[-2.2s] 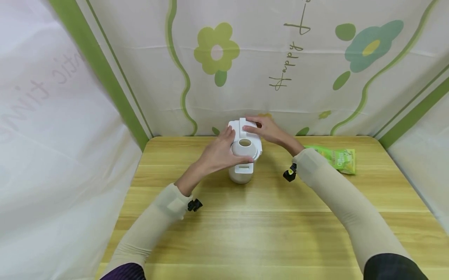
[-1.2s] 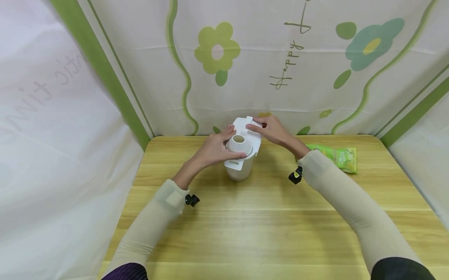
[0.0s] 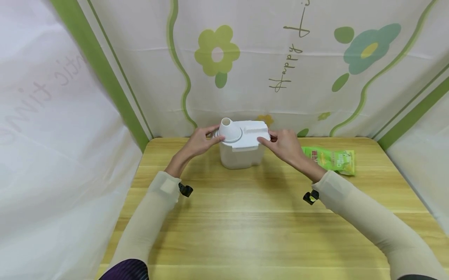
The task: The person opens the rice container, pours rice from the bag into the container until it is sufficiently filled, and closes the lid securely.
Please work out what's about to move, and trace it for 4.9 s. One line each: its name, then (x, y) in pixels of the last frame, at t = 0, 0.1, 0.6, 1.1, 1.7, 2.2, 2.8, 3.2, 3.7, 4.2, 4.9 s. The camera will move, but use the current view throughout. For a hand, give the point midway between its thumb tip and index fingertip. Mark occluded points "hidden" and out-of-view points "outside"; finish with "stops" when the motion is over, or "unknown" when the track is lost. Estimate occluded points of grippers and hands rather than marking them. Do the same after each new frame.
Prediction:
right hand: (264, 142) (263, 143) (266, 139) (271, 137) (270, 137) (268, 138) (268, 138) (268, 137) (264, 132) (258, 134) (263, 139)

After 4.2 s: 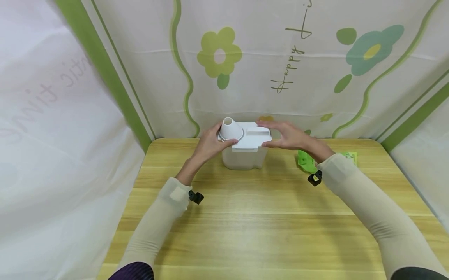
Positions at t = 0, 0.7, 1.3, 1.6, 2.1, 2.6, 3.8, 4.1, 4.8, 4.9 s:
left hand: (232, 132) (230, 128) (231, 124) (234, 123) (234, 126) (239, 136) stops
right hand: (260, 135) (265, 140) (261, 149) (257, 153) (259, 150) (262, 146) (266, 139) stops

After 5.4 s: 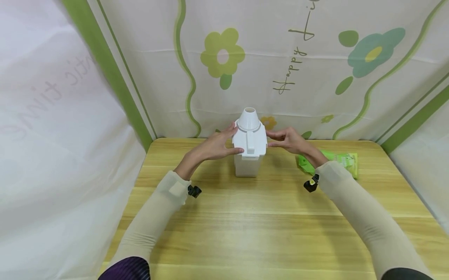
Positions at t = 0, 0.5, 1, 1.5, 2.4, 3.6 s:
right hand: (268, 140) (267, 140) (267, 140) (265, 141) (266, 138) (247, 120)

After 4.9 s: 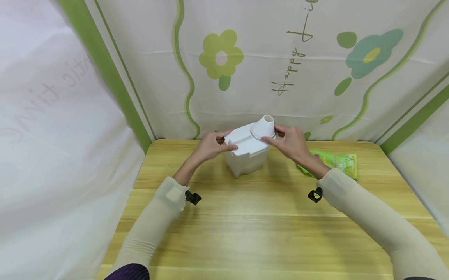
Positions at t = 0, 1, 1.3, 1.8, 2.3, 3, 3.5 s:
right hand: (268, 132) (270, 143) (272, 142) (280, 140) (278, 142) stops

